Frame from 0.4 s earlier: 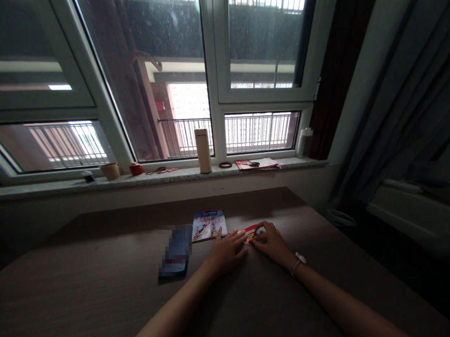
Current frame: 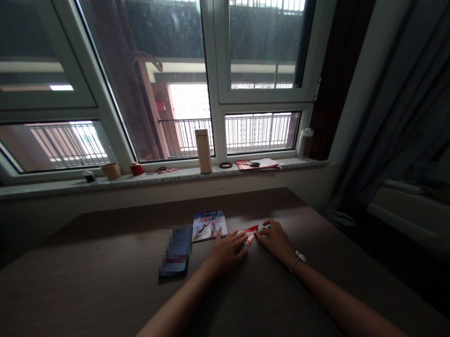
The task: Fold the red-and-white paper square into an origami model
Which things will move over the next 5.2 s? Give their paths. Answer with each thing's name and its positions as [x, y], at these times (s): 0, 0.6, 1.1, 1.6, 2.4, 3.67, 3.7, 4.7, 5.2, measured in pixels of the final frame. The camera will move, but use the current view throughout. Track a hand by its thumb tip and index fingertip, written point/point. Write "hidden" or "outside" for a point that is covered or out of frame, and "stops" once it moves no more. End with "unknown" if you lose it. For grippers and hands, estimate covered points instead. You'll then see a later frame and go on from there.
right hand: [258, 233]/[257, 235] [262, 229]/[260, 228] [259, 227]/[260, 230] [255, 234]/[259, 230] [251, 243]/[258, 229] [256, 236]/[255, 236] [256, 235]/[255, 236] [260, 229]/[257, 225] [256, 230]/[257, 229]

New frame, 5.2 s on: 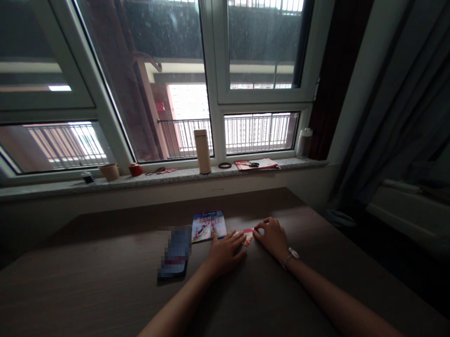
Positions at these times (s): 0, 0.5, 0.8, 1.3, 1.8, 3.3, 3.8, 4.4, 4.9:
right hand: [255, 231]/[256, 229] [251, 239]/[255, 229] [249, 242]/[254, 230] [250, 241]/[254, 229] [252, 243]/[250, 243] [256, 233]/[252, 223] [251, 238]/[251, 234] [252, 236]/[255, 236] [250, 238]/[250, 234]

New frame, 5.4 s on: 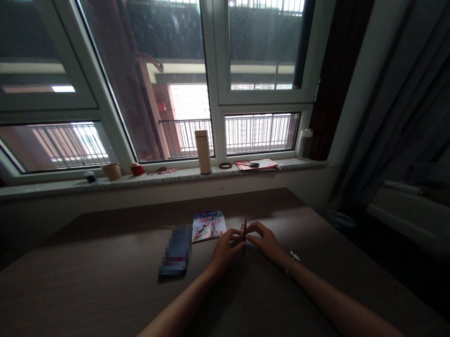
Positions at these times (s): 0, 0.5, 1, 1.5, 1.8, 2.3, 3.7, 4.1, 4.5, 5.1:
left hand: [244, 244]/[243, 236] [243, 240]/[242, 232] [238, 241]/[241, 233] [234, 244]/[238, 236] [233, 243]/[238, 236] [241, 248]/[241, 241] [237, 241]/[238, 239] stops
right hand: [246, 237]/[248, 232] [249, 235]/[247, 223] [255, 235]/[248, 222] [256, 239]/[242, 232] [257, 243]/[241, 240] [257, 245]/[242, 240] [245, 251]/[244, 240] [244, 250]/[245, 243] stops

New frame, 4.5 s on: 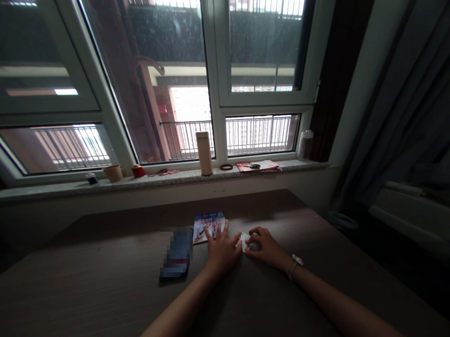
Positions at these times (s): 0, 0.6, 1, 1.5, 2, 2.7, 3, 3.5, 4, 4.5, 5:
right hand: [246, 252]/[247, 245] [246, 252]/[246, 246] [248, 243]/[242, 232] [248, 245]/[241, 232] [249, 247]/[249, 240] [250, 247]/[256, 246] [252, 245]/[252, 239] [250, 247]/[245, 245] [249, 247]/[242, 240] stops

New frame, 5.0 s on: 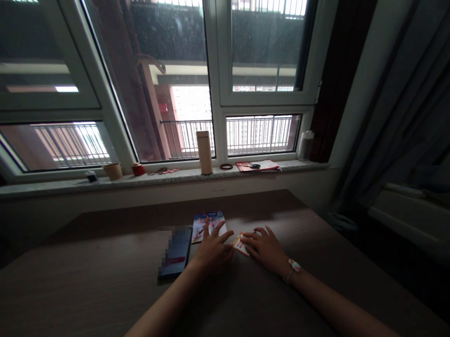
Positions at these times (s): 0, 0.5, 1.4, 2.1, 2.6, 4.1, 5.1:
left hand: [235, 251]/[235, 250] [231, 245]/[233, 244] [241, 243]/[241, 234] [240, 247]/[240, 240] [237, 248]/[238, 249] [240, 245]/[241, 235] [238, 244]/[240, 237]
right hand: [246, 247]/[239, 240] [247, 247]/[239, 239] [247, 248]/[241, 240] [247, 247]/[241, 240] [248, 247]/[241, 240] [251, 249]/[249, 240] [255, 238]/[252, 238]

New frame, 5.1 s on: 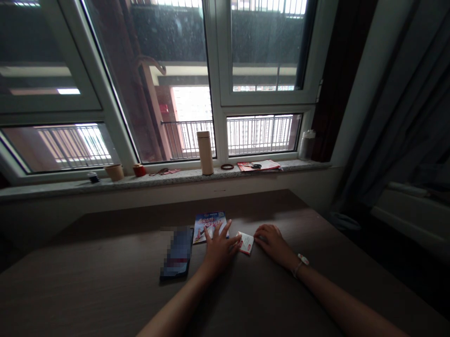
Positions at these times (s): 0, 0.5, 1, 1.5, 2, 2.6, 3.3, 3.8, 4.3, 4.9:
left hand: [239, 244]/[242, 237] [241, 250]/[240, 240] [243, 253]/[241, 240] [243, 255]/[243, 240] stops

